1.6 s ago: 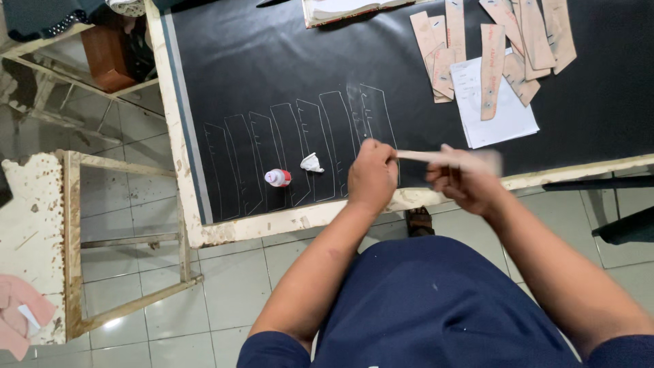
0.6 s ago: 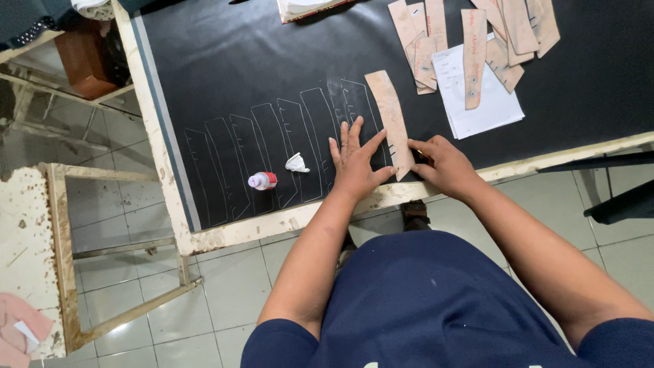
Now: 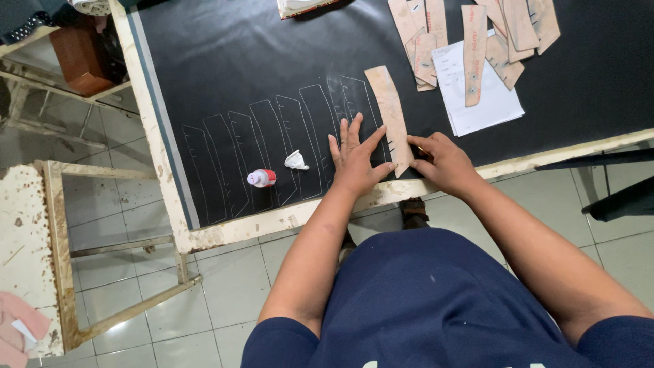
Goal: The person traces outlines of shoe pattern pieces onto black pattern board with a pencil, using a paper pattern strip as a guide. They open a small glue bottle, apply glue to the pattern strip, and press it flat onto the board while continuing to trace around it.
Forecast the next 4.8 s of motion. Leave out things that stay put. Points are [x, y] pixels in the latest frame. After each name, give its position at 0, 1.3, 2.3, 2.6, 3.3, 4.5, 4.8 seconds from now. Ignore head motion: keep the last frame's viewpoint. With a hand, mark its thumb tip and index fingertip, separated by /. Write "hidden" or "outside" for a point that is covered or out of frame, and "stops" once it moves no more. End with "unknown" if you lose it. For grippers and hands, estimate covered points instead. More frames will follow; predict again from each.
short pencil: [422, 152] [423, 150] [376, 93] [369, 64] [394, 56] [414, 171] [405, 178]
left hand: [393, 169]/[385, 130] [393, 167]/[399, 149] [406, 165]/[401, 153] [403, 168]/[401, 162] [403, 160]/[403, 153] [382, 154]/[399, 148] [380, 149]/[399, 147]
right hand: [414, 164]/[409, 137] [412, 157]/[410, 141] [377, 95]/[381, 93] [366, 64]/[369, 62] [389, 55]/[392, 53] [413, 175]/[414, 170] [406, 181]/[406, 176]

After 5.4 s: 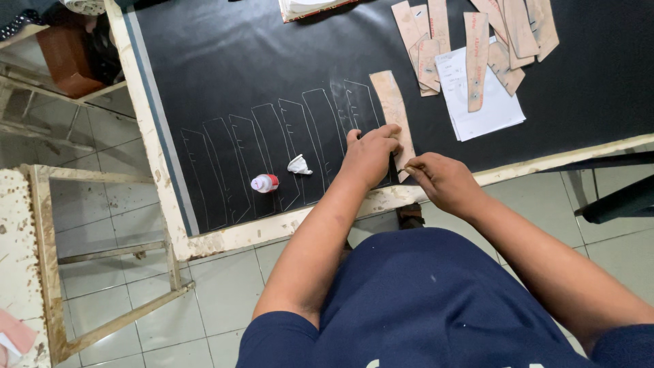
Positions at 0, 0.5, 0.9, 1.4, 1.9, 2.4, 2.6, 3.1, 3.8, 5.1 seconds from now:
notched tan pattern strip: [396, 122] [396, 122] [396, 121] [396, 121] [356, 110] [349, 105] [422, 135] [425, 118] [424, 124] [424, 124]
short pencil: [407, 169] [404, 152] [402, 145] [419, 133] hidden hidden hidden hidden [455, 150] [456, 153]
white paper sheets: [480, 96] [480, 96] [480, 96] [480, 96] [487, 81] [529, 67] stops
pile of tan pattern pieces: [479, 44] [479, 44] [479, 44] [479, 44] [489, 18] [526, 14] stops
left hand: [384, 151]/[398, 152] [384, 147]/[395, 152] [379, 144]/[398, 133] [400, 155]/[410, 133] [364, 154]/[358, 136] [340, 136]/[338, 127] [384, 134]/[388, 128] [421, 159]/[414, 123] [422, 167]/[416, 133] unknown
right hand: [409, 171]/[411, 166] [407, 154]/[407, 150] [403, 148]/[404, 144] [418, 138]/[416, 131] [434, 101]/[427, 84] [472, 85]/[468, 67] [452, 123]/[438, 136] [438, 149]/[448, 139] [442, 158]/[442, 148] [443, 165]/[439, 140]

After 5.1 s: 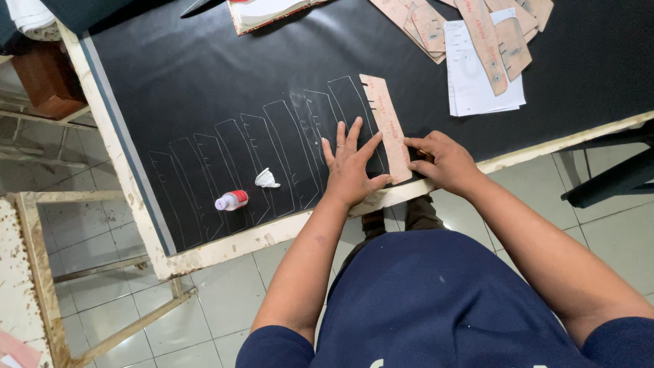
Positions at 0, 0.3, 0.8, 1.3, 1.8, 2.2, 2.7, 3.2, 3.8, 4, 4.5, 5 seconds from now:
notched tan pattern strip: [389, 127] [389, 127] [388, 123] [386, 112] [386, 114] [386, 114] [387, 113] [387, 112] [388, 114] [388, 116] [392, 121] [393, 124]
short pencil: [423, 153] [422, 153] hidden hidden hidden hidden [369, 70] [367, 70] [387, 69] [391, 73] [422, 169] [419, 181]
right hand: [411, 167]/[405, 142] [411, 167]/[406, 142] [405, 127]/[403, 125] [381, 142]/[385, 139] [382, 100]/[384, 97] [374, 90]/[377, 88] [369, 74]/[371, 73] [366, 68]/[369, 66] [387, 65]/[390, 63] [392, 71]/[394, 69] [426, 175]/[427, 170] [422, 187]/[421, 183]

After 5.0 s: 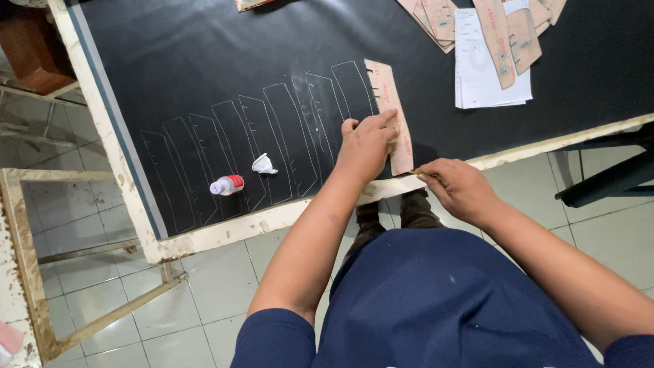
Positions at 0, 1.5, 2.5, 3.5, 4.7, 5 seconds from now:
notched tan pattern strip: [394, 113] [347, 105] [422, 103] stops
short pencil: [418, 173] hidden [451, 115] hidden hidden [444, 108]
left hand: [388, 148]/[396, 136] [362, 152]/[336, 131] [419, 152]/[405, 110] [419, 154]/[410, 109] [420, 153]/[416, 113] [427, 148]/[424, 130]
right hand: [421, 179]/[420, 175] [461, 121]/[454, 102] [441, 124]/[442, 121] [442, 151]/[434, 118] [442, 152]/[436, 121] [442, 114]/[439, 110]

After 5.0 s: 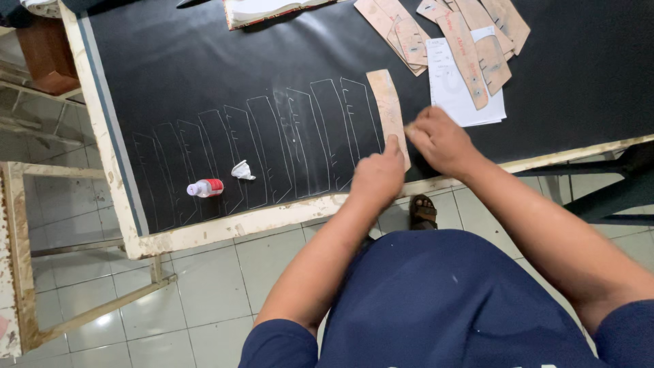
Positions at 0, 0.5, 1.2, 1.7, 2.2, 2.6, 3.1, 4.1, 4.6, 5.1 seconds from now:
notched tan pattern strip: [391, 122] [389, 109] [392, 113] [394, 114] [394, 117] stops
short pencil: [410, 129] [393, 102] [368, 65] [382, 62] [410, 110] [421, 163] [406, 179] [400, 158] [396, 145] [400, 136]
left hand: [397, 165]/[396, 148] [403, 171]/[389, 141] [400, 156]/[404, 145] [400, 161]/[406, 145] [395, 164]/[399, 149] [396, 170]/[395, 131] [397, 170]/[397, 131] [377, 146]/[397, 131] [377, 143]/[397, 130] [381, 147]/[395, 131]
right hand: [407, 134]/[406, 130] [379, 135]/[382, 131] [364, 66]/[367, 64] [379, 62]/[382, 60] [409, 113]/[410, 110] [422, 167]/[423, 163] [409, 182]/[408, 177] [399, 161]/[400, 156] [397, 149]/[398, 145] [401, 140]/[402, 136]

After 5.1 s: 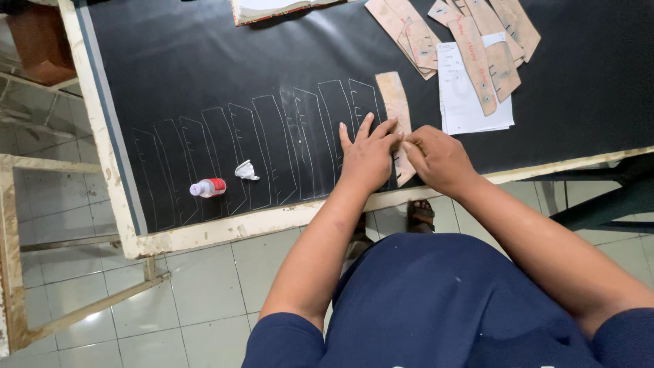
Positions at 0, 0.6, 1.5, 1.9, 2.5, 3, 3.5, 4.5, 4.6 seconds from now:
notched tan pattern strip: [400, 125] [369, 109] [356, 108] [432, 133] [426, 128] stops
short pencil: [406, 141] hidden hidden hidden [455, 138] hidden hidden hidden hidden
white paper sheets: [474, 88] [496, 78] [534, 28] [559, 24] stops
pile of tan pattern pieces: [462, 41] [474, 32] outside outside stops
left hand: [386, 151]/[400, 135] [366, 156]/[344, 132] [358, 153]/[334, 138] [378, 143]/[378, 139] [420, 163]/[416, 126] [421, 160]/[415, 122] unknown
right hand: [407, 145]/[408, 141] [459, 144]/[457, 126] [461, 89]/[464, 62] [496, 99]/[482, 107] [442, 142]/[445, 134] [446, 171]/[441, 135] stops

